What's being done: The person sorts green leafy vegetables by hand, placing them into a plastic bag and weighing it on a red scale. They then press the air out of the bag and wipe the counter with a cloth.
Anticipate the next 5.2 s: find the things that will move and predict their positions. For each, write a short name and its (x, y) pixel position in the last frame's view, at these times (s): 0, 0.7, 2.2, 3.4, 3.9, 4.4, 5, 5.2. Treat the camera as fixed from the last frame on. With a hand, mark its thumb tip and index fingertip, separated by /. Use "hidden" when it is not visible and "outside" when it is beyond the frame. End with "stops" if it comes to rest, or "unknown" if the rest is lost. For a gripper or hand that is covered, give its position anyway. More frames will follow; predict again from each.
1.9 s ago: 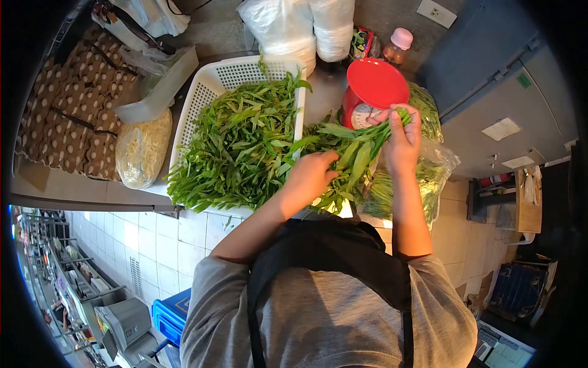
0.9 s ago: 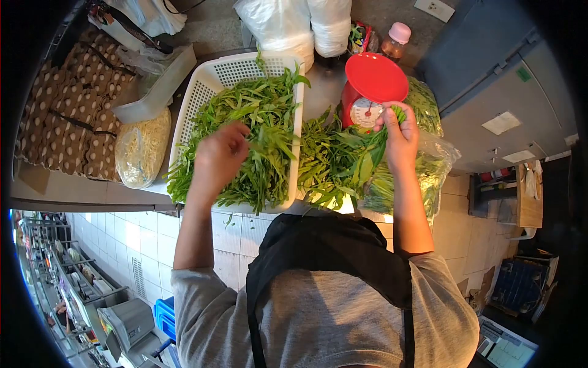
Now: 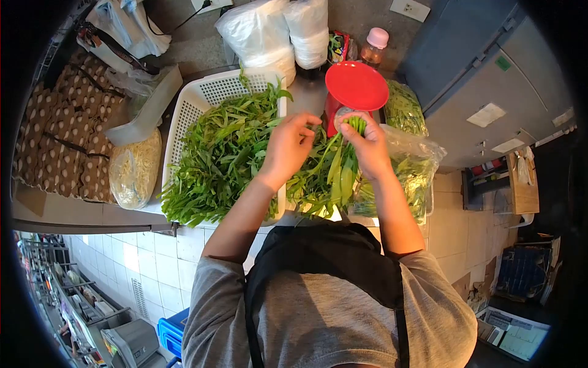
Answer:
bunch of leafy green stalks: (346, 156) (359, 142) (357, 152) (359, 157) (354, 158) (349, 156) (328, 168) (323, 171)
left hand: (315, 140)/(315, 120) (293, 173)/(298, 154) (186, 129)/(179, 122) (209, 178)/(207, 172) (205, 159)/(204, 156) (192, 124)/(190, 121) (318, 143)/(315, 136) (323, 141)/(322, 130)
right hand: (341, 126)/(340, 121) (399, 103)/(393, 98) (362, 117)/(359, 111) (365, 117)/(363, 116) (358, 121)/(360, 120) (352, 121)/(351, 115) (328, 146)/(331, 134) (329, 145)/(330, 135)

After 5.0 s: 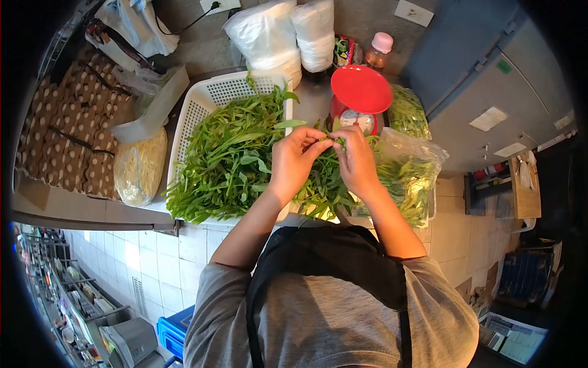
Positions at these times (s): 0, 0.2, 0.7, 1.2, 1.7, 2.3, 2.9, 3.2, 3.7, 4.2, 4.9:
bunch of leafy green stalks: (334, 167) (328, 171) (349, 163) (337, 164) (357, 150) (329, 164) (356, 155) (361, 160) (347, 163) (351, 149) (378, 168)
left hand: (324, 143)/(321, 137) (328, 141)/(328, 131) (215, 159)/(213, 155) (300, 130)/(295, 117) (225, 145)/(221, 141) (314, 134)/(313, 120) (234, 199)/(222, 200) (206, 155)/(207, 150) (307, 125)/(311, 111) (366, 172)/(357, 125) (379, 183)/(370, 149)
right hand: (333, 146)/(336, 134) (334, 145)/(336, 136) (358, 131)/(359, 126) (333, 136)/(337, 125) (376, 124)/(376, 121) (330, 139)/(332, 126) (373, 120)/(379, 102) (373, 121)/(375, 108) (340, 136)/(344, 121) (354, 121)/(353, 113) (388, 147)/(382, 146)

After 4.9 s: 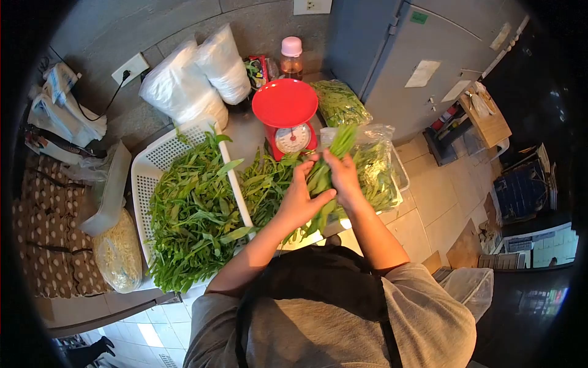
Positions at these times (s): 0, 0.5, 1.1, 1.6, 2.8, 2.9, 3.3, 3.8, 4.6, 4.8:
bunch of leafy green stalks: (324, 175) (413, 131) (375, 108) (408, 164) hidden hidden hidden hidden hidden hidden
clear plastic bag of greens: (370, 173) (361, 173) (378, 169) (408, 155) (369, 162) (376, 148) (300, 83) (302, 95) (315, 82) (388, 95)
left hand: (331, 189)/(310, 161) (343, 123)/(329, 125) (354, 134)/(345, 117) (401, 143)/(403, 109) (332, 151)/(317, 138) (315, 167)/(295, 157) (279, 108)/(270, 103) (279, 157)/(256, 151) (349, 197)/(331, 179) (338, 174)/(306, 158)
right hand: (326, 150)/(321, 152) (426, 103)/(421, 105) (384, 90)/(383, 90) (395, 154)/(390, 148) (365, 140)/(365, 139) (365, 109)/(364, 117) (326, 44)/(318, 50) (355, 71)/(340, 82) (354, 59)/(331, 52) (415, 64)/(384, 60)

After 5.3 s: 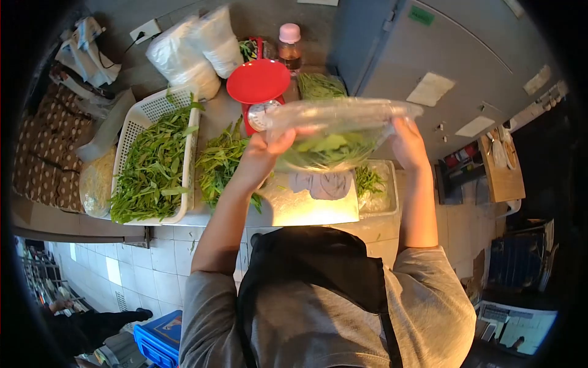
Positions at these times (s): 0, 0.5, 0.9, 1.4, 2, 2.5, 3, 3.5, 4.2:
clear plastic bag of greens: (333, 140) (315, 185) (314, 180) (308, 187) (310, 201) (310, 198) (317, 200) (319, 206) (315, 199)
blue cloth: (322, 183) (322, 183) (322, 183) (322, 183) (322, 183) (336, 146) (366, 252) (318, 244) hidden
left hand: (294, 131)/(305, 130) (278, 193)/(286, 196) (286, 180)/(281, 183) (264, 204)/(270, 192) (326, 224)/(337, 200) (326, 223)/(334, 199) (330, 212)/(336, 190) (329, 213)/(336, 192) (328, 218)/(337, 193)
right hand: (393, 117)/(381, 112) (353, 170)/(351, 185) (342, 160)/(351, 173) (358, 198)/(347, 189) (347, 179)/(341, 173) (339, 154)/(341, 145) (364, 254)/(377, 250) (323, 237)/(320, 237) (309, 236)/(315, 221)

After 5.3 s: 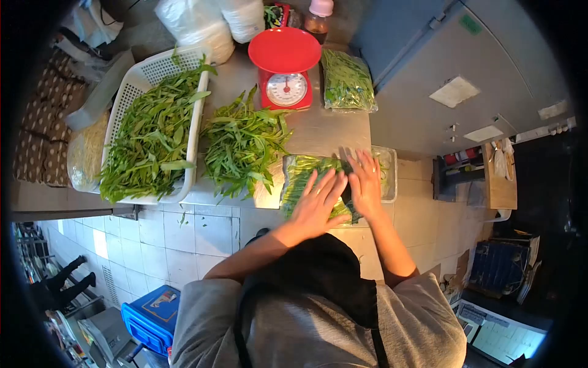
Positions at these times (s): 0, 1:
clear plastic bag of greens: (323, 188) (380, 161)
left hand: (347, 216)/(344, 178) (364, 170)/(357, 149)
right hand: (344, 178)/(351, 156) (393, 209)/(379, 169)

